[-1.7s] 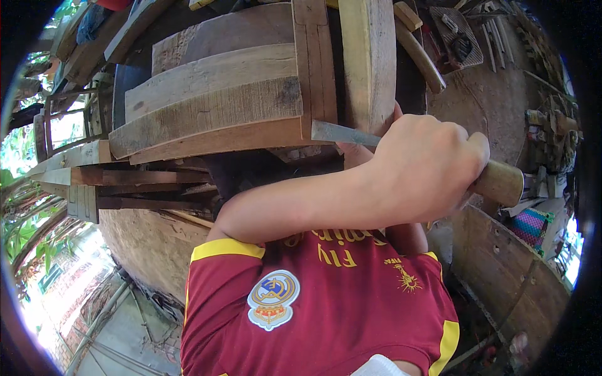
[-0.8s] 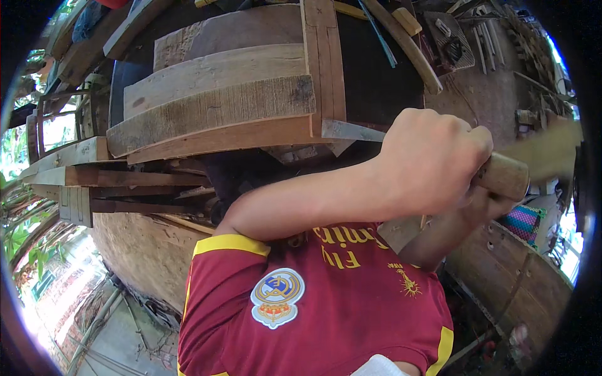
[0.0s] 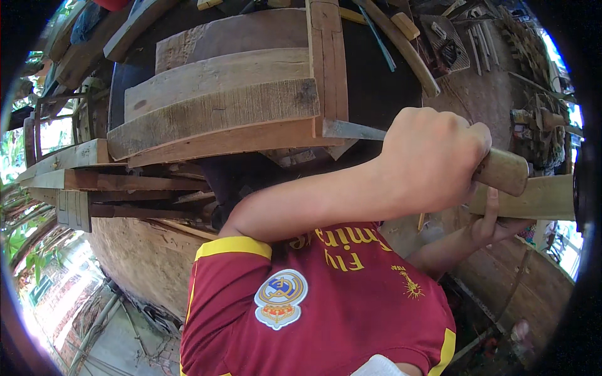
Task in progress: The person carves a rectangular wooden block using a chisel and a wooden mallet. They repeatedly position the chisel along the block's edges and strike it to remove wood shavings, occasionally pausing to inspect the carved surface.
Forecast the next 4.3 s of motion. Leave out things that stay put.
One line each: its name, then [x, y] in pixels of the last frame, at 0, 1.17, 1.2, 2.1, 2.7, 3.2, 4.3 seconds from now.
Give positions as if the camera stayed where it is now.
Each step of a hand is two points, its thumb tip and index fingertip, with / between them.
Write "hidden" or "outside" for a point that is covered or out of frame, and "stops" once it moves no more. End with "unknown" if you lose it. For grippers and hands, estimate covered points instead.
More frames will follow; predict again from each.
wooden-handled chisel: [425, 150] [432, 163] [432, 163] [432, 157] [431, 157] [433, 150] [432, 136]
wooden block mallet: [527, 197] [381, 55] [381, 55] [377, 54] [365, 51] [478, 78] [546, 216]
left hand: [465, 172]/[461, 149] [455, 182]/[462, 163] [455, 182]/[462, 163] [456, 177]/[463, 156] [459, 177]/[463, 154] [462, 166]/[464, 146] [468, 161]/[467, 139]
right hand: [494, 188]/[535, 192] [369, 99]/[368, 45] [369, 98]/[368, 44] [361, 94]/[369, 41] [354, 126]/[378, 77] [433, 138]/[448, 100] [524, 197]/[559, 210]

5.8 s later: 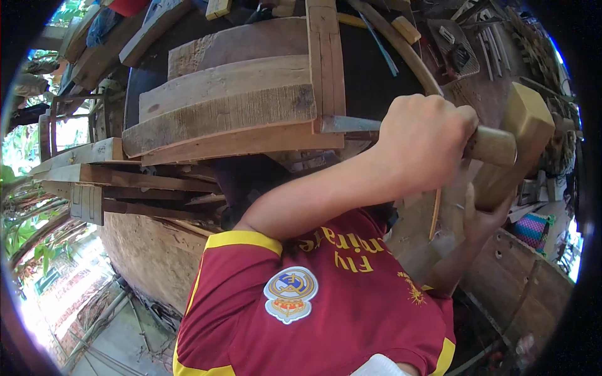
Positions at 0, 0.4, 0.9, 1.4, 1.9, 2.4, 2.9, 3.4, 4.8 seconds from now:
wooden-handled chisel: [420, 134] [416, 132] [411, 131] [411, 148] [408, 185] [419, 200] [429, 157] [432, 140] [423, 121]
wooden block mallet: [515, 146] [509, 147] [515, 195] [485, 125] [364, 37] [350, 43] [352, 45] [352, 45] [520, 121]
pencil-marked wooden workpiece: [326, 61] [326, 61] [326, 61] [326, 61] [326, 61] [322, 73] [321, 72] [319, 71] [324, 65]
left hand: [455, 152]/[451, 134] [449, 150]/[444, 133] [445, 148]/[440, 131] [439, 170]/[439, 151] [426, 217]/[437, 199] [444, 228]/[454, 213] [454, 179]/[460, 154] [458, 158]/[459, 130] [463, 137]/[454, 113]
right hand: [481, 185]/[515, 178] [468, 179]/[506, 171] [476, 183]/[500, 179] [435, 166]/[460, 144] [337, 69]/[368, 32] [326, 91]/[355, 46] [326, 89]/[353, 50] [325, 88]/[357, 46] [498, 161]/[529, 156]

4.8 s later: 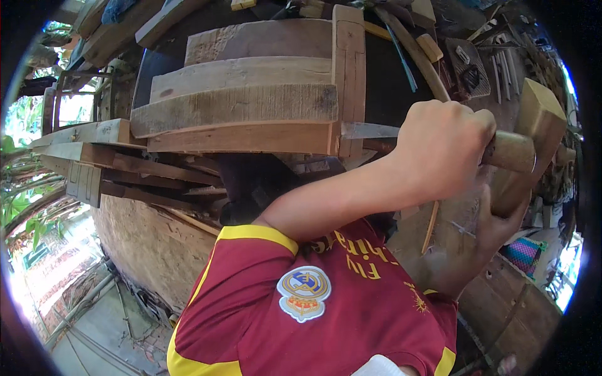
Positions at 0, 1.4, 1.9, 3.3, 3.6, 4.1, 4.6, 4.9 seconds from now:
wooden-handled chisel: [438, 141] [424, 143] [416, 152] [225, 196] [214, 192] [218, 178] [221, 184] [210, 178]
wooden block mallet: [527, 150] [494, 174] [485, 171] [392, 70] [401, 91] stops
long rough-sawn wooden beam: [233, 105] [233, 105] [233, 105] [233, 105] [227, 112] [452, 21] [432, 16] [431, 10]
left hand: [474, 161]/[470, 137] [455, 165]/[454, 145] [446, 177]/[446, 158] [243, 188]/[233, 189] [232, 186]/[223, 187] [234, 173]/[222, 177] [240, 177]/[227, 184] [228, 169]/[218, 176]
right hand: [501, 186]/[532, 184] [463, 199]/[490, 200] [436, 193]/[470, 189] [388, 91]/[406, 53] [256, 129]/[254, 80] [446, 31]/[457, 35] [433, 17]/[450, 31] [426, 10]/[446, 15]

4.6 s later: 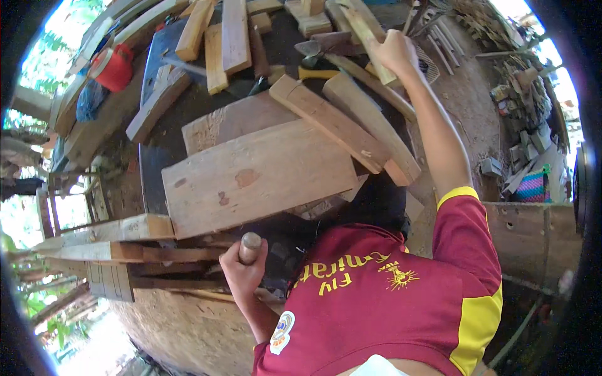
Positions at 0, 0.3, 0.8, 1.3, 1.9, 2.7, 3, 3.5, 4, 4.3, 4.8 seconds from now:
wooden-handled chisel: [248, 251] [238, 249] [212, 252] [179, 242] [198, 221] [208, 233] [187, 258] [223, 239] [234, 234] [220, 246] [215, 260]
brown plank with rough end: [242, 121] [242, 121] [242, 121] [242, 121] [242, 121] [242, 121] [242, 121] [244, 113] [227, 123] [210, 130] [216, 130]
left hand: [263, 240]/[253, 250] [251, 236]/[244, 245] [221, 235]/[218, 237] [182, 222]/[171, 222] [202, 213]/[189, 206] [213, 219]/[200, 211] [192, 237]/[196, 243] [235, 222]/[240, 223] [247, 216]/[242, 219] [233, 226]/[228, 230] [223, 244]/[220, 246]
right hand: [368, 39]/[385, 42] [360, 35]/[377, 30] [361, 95]/[369, 79] [345, 208]/[365, 162] [345, 203]/[349, 153] [345, 206]/[348, 158] [356, 159]/[347, 137] [214, 123]/[221, 104] [207, 128]/[215, 111] [195, 135]/[202, 120] [258, 212]/[219, 152]

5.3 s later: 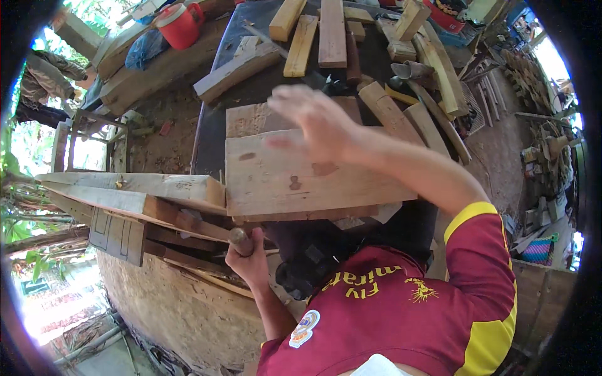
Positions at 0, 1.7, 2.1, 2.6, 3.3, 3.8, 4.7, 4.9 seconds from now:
wooden-handled chisel: [243, 244] [264, 248] [340, 237] [346, 250] [349, 258] [387, 263] [427, 248] [422, 250]
pencil-marked wooden workpiece: [391, 120] [391, 120] [391, 120] [370, 158] [345, 152] stops
left hand: [256, 228]/[253, 231] [284, 227]/[278, 231] [358, 222]/[350, 222] [359, 235]/[354, 233] [364, 241]/[356, 240] [420, 265]/[411, 262] [459, 264]/[459, 254] [458, 269]/[456, 256]
right hand: [273, 143]/[272, 98] [367, 159]/[376, 114] [428, 198]/[444, 171] [386, 224]/[400, 179] [350, 224]/[361, 178] [452, 173]/[466, 156] [377, 213]/[381, 160] [358, 218]/[351, 173]

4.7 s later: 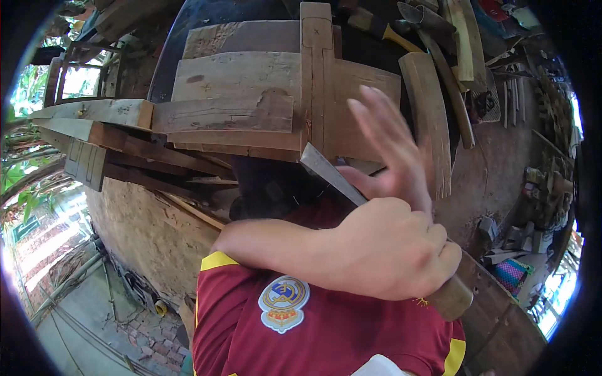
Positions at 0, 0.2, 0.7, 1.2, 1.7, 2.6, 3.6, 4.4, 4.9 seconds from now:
wooden-handled chisel: [386, 230] [379, 232] [398, 197] [412, 171] [417, 160] [416, 152] stops
pencil-marked wooden workpiece: [318, 83] [317, 84] [312, 93] stops
left hand: [420, 267]/[423, 255] [415, 273]/[419, 257] [444, 228]/[438, 213] [454, 195]/[452, 173] [452, 187]/[454, 158] [453, 174]/[451, 154] [451, 178]/[449, 155] [454, 178]/[455, 154] [454, 182]/[453, 157]
right hand: [340, 166]/[356, 103] [318, 167]/[316, 111] [317, 181]/[330, 108] [313, 184]/[340, 100] [315, 180]/[337, 103] [323, 172]/[330, 111] [336, 153]/[331, 110] [336, 156]/[333, 110] [324, 173]/[329, 107]

